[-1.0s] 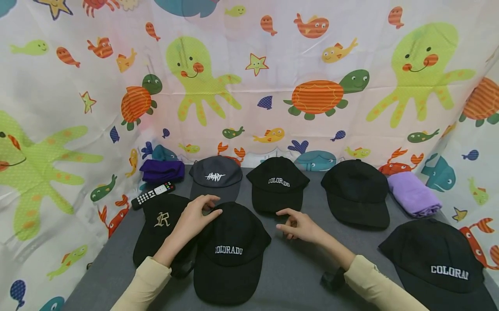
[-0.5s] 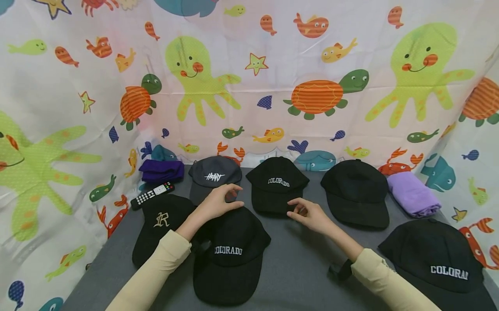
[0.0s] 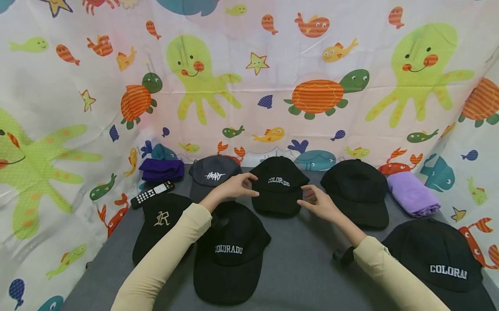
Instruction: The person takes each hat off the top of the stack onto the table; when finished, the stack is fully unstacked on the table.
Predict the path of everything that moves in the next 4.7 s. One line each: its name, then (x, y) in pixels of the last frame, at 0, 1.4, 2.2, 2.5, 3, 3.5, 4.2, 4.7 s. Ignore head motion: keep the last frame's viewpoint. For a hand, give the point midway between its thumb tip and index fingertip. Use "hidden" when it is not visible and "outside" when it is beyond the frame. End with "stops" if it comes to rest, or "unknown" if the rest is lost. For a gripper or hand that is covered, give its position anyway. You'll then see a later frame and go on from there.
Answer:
black cap with white COLORDO lettering: (278, 185) (278, 185) (278, 184) (279, 184) (285, 184) (292, 187) (301, 200) (307, 210)
left hand: (260, 185) (265, 180) (260, 176) (260, 175) (265, 177) (267, 178) (273, 189) (278, 197)
right hand: (300, 194) (303, 181) (302, 178) (305, 177) (313, 176) (321, 179) (331, 191) (339, 200)

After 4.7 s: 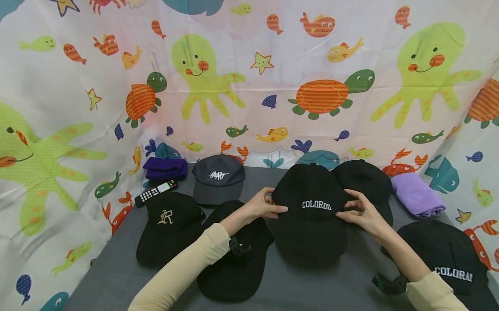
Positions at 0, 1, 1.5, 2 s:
black cap with white COLORDO lettering: (311, 210) (324, 242) (329, 259) (331, 263)
left hand: (281, 197) (291, 227) (294, 244) (296, 247)
right hand: (343, 201) (358, 227) (364, 249) (364, 256)

